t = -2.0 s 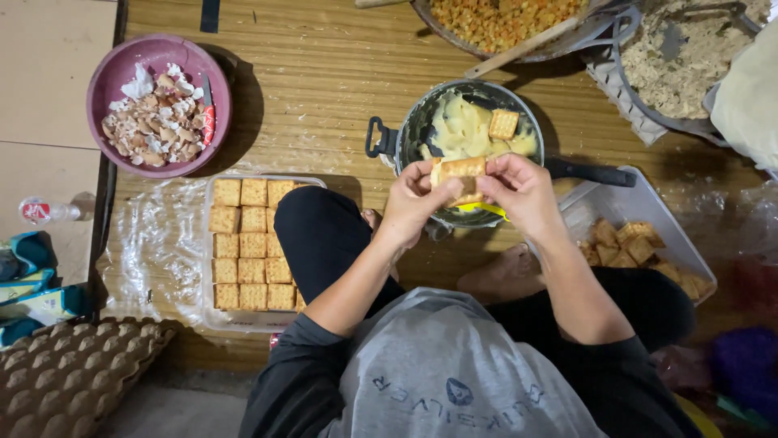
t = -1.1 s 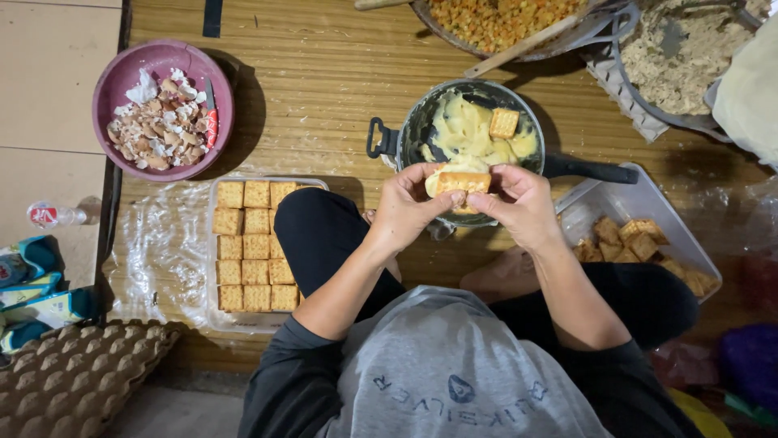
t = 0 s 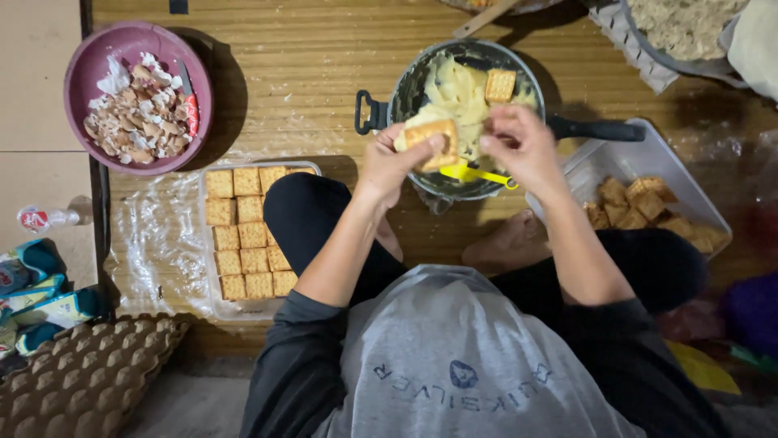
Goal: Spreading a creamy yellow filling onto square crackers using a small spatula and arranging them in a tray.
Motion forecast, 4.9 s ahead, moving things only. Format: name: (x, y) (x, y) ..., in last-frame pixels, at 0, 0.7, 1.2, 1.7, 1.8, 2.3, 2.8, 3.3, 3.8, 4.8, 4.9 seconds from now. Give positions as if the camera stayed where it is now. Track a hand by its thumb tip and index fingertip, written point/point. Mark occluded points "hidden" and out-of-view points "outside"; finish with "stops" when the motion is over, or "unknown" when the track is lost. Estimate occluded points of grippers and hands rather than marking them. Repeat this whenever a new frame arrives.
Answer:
cream-filled cracker sandwich: (429, 141) (413, 131) (428, 138) (429, 147) (428, 147) (433, 150) (439, 147) (430, 147) (426, 148) (443, 146) (431, 139)
small yellow spatula: (463, 173) (462, 150) (479, 138) (477, 142) (474, 145) (483, 138) (492, 133) (487, 136) (477, 141) (492, 139) (504, 151)
left hand: (440, 144)/(427, 132) (430, 145)/(412, 125) (440, 148)/(428, 127) (444, 154)/(437, 133) (445, 154)/(437, 131) (445, 161)/(440, 137) (446, 160)/(438, 139) (446, 164)/(424, 118) (437, 161)/(426, 138) (452, 159)/(438, 141) (444, 150)/(427, 131)
right hand: (480, 147)/(490, 123) (480, 166)/(487, 149) (478, 156)/(494, 156) (479, 158)/(495, 158) (478, 163)/(494, 160) (487, 156)/(502, 154) (493, 152)/(504, 153) (483, 155)/(496, 159) (476, 161)/(490, 159) (494, 156)/(506, 160) (505, 158)/(516, 163)

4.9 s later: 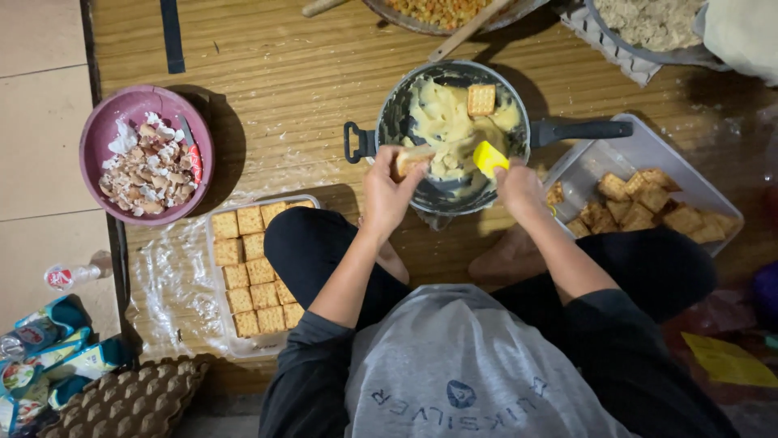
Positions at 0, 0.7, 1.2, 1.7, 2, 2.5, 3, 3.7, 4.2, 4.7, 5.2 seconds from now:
cream-filled cracker sandwich: (413, 159) (416, 169) (430, 169) (409, 168) (422, 164) (418, 166) (432, 162) (426, 162) (422, 167) (402, 155) (421, 164)
small yellow spatula: (491, 161) (453, 164) (476, 154) (499, 150) (463, 152) (455, 158) (480, 148) (531, 173) (458, 155) (519, 170) (465, 154)
left hand: (427, 168)/(408, 152) (435, 175)/(422, 157) (443, 179)/(431, 161) (431, 177)/(402, 149) (437, 176)/(421, 157) (435, 173)/(424, 156) (441, 172)/(428, 155) (440, 170)/(425, 153) (437, 173)/(428, 153) (416, 155)/(397, 145) (440, 175)/(424, 152)
right hand: (497, 166)/(510, 170) (467, 178)/(484, 175) (485, 169)/(500, 168) (506, 163)/(513, 177) (471, 167)/(488, 166) (465, 172)/(480, 172) (487, 161)/(500, 163) (543, 178)/(558, 189) (472, 169)/(488, 169) (530, 178)/(536, 188) (477, 169)/(492, 169)

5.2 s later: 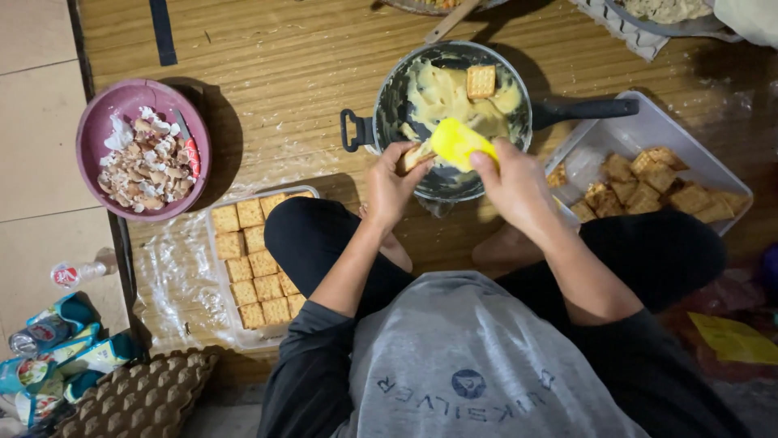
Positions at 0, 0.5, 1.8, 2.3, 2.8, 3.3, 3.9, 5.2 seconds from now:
small yellow spatula: (462, 144) (448, 152) (522, 164) (454, 148) (509, 139) (483, 139) (466, 140) (451, 155)
left hand: (437, 166)/(419, 143) (435, 168)/(421, 149) (446, 162)/(424, 136) (441, 161)/(432, 143) (427, 152)/(404, 133) (434, 162)/(419, 146) (434, 161)/(425, 146) (434, 168)/(418, 150)
right hand: (475, 159)/(490, 159) (461, 164)/(479, 169) (534, 168)/(546, 178) (469, 161)/(487, 164) (519, 147)/(524, 161) (492, 147)/(512, 152) (479, 153)/(497, 156) (466, 165)/(486, 168)

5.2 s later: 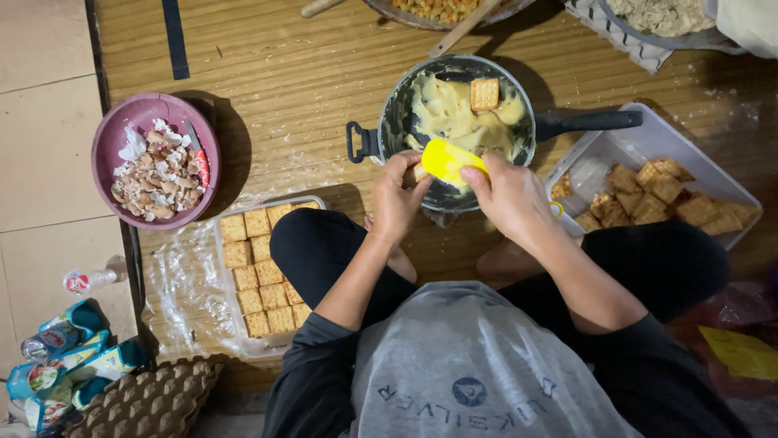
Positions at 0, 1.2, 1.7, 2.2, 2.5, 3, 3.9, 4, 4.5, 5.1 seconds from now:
cream-filled cracker sandwich: (421, 170) (342, 170) (184, 297) (242, 276) (254, 263) (259, 253) (265, 233) stops
small yellow spatula: (452, 163) (544, 153) (494, 157) (493, 170) (501, 177) (490, 180) (506, 191) (501, 198) (515, 187) (574, 126)
single square cracker: (484, 94) (484, 94) (484, 94) (484, 94) (484, 94) (484, 94) (484, 94) (484, 94) (536, 59) (378, 127)
left hand: (436, 176)/(420, 159) (318, 171)/(338, 157) (178, 304)/(193, 285) (240, 282)/(243, 279) (251, 268)/(260, 266) (260, 263)/(269, 264) (487, 82)/(483, 68) (493, 69)/(491, 66) (538, 53)/(536, 60) (367, 143)/(361, 134)
right hand: (467, 173)/(486, 175) (558, 160)/(583, 172) (505, 163)/(527, 165) (503, 178)/(523, 178) (509, 184)/(531, 188) (496, 186)/(522, 189) (525, 199)/(528, 197) (527, 208)/(529, 200) (547, 184)/(543, 189) (596, 121)/(604, 125)

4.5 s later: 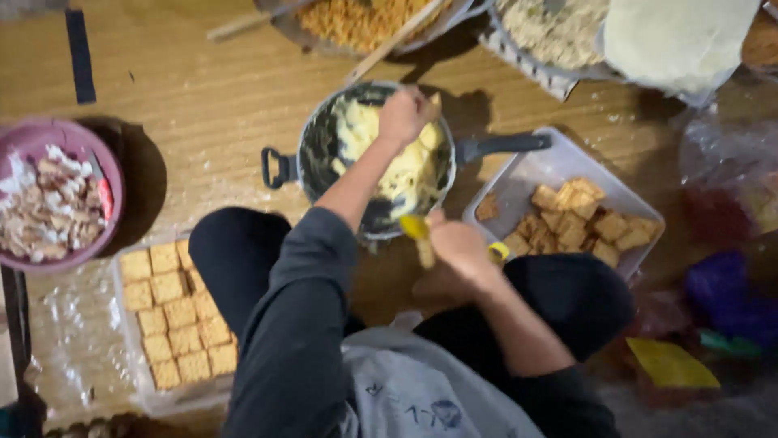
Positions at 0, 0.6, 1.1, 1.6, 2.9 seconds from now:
small yellow spatula: (416, 227) (468, 168) (419, 174) (419, 193) (376, 199)
single square cracker: (428, 109) (285, 174) (279, 185) (268, 190) (372, 185)
left hand: (424, 106)/(424, 111) (262, 195)/(255, 186) (245, 198)/(243, 191) (232, 194)/(235, 192) (327, 189)/(344, 182)
right hand: (442, 224)/(442, 228) (484, 163)/(492, 166) (434, 165)/(437, 167) (433, 187)/(438, 187) (383, 213)/(389, 207)

